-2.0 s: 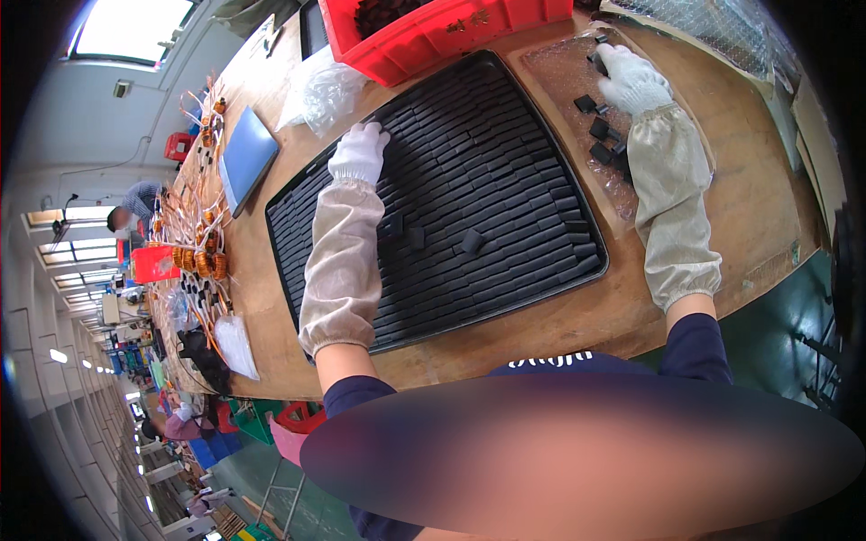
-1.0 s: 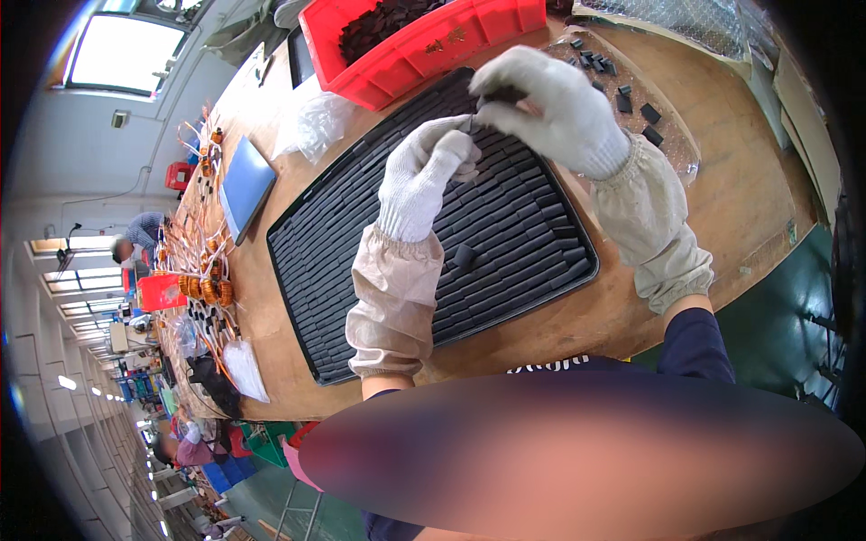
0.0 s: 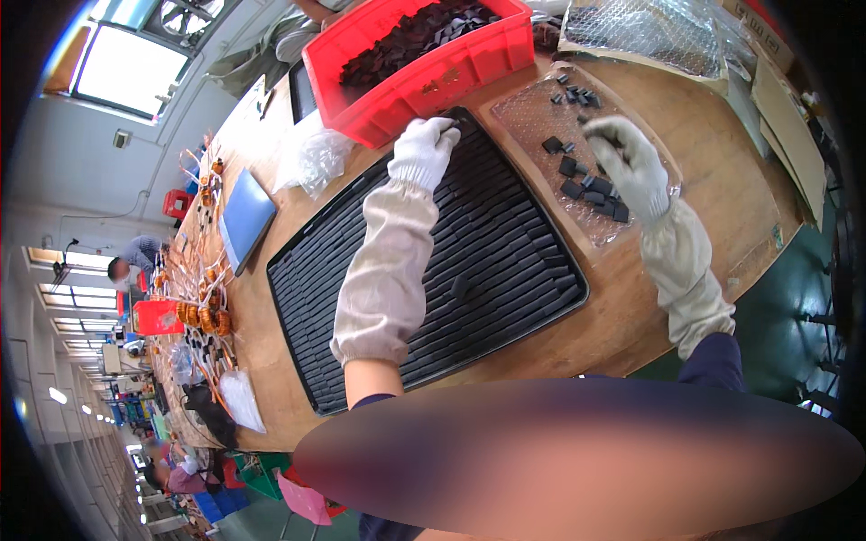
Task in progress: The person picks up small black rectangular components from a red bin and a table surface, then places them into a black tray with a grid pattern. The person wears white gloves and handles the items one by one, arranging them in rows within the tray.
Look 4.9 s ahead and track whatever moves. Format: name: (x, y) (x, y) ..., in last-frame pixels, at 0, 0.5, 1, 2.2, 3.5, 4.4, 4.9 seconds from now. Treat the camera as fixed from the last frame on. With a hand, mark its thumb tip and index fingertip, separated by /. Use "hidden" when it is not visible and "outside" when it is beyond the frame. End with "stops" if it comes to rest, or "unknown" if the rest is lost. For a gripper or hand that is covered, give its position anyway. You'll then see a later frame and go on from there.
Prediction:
small black rectangular component: hidden hidden hidden (564, 247) (538, 245) (527, 246) (451, 123)
left hand: (454, 132)/(448, 124) (458, 131)/(465, 115) (458, 123)/(445, 121) (563, 257)/(569, 239) (534, 255)/(541, 234) (527, 260)/(531, 242) (458, 128)/(447, 114)
right hand: (593, 143)/(588, 132) (612, 153)/(611, 145) (598, 159)/(600, 151) (585, 158)/(579, 134) (551, 234)/(532, 230) (539, 246)/(532, 235) (556, 200)/(544, 187)

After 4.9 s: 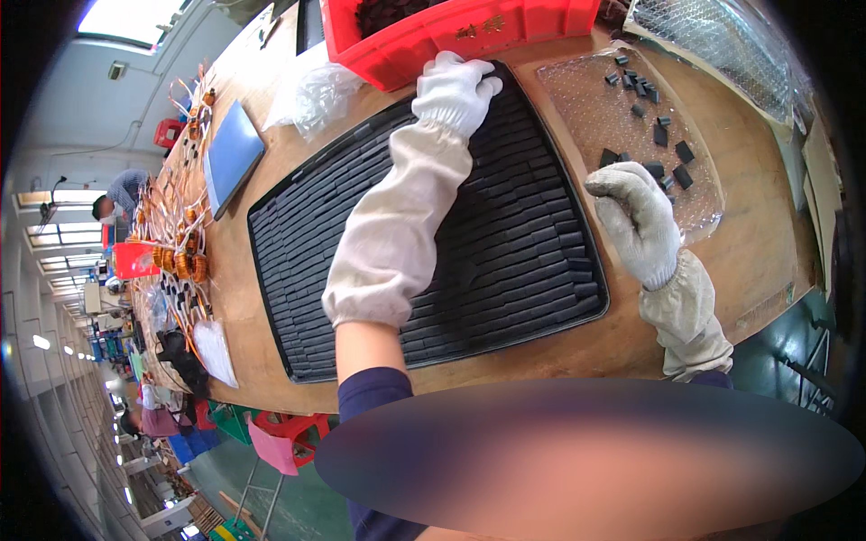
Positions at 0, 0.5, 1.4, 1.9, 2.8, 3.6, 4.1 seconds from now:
small black rectangular component: hidden hidden (381, 233) (578, 208) hidden hidden hidden
left hand: (495, 84)/(485, 65) (454, 124)/(453, 103) (389, 235)/(386, 220) (556, 221)/(562, 198) (478, 96)/(473, 71) (472, 203)/(479, 179) (414, 325)/(405, 300)
right hand: (603, 200)/(595, 183) (626, 162)/(620, 144) (629, 161)/(632, 147) (596, 217)/(596, 202) (613, 181)/(611, 162) (559, 250)/(543, 242) (533, 183)/(529, 136)

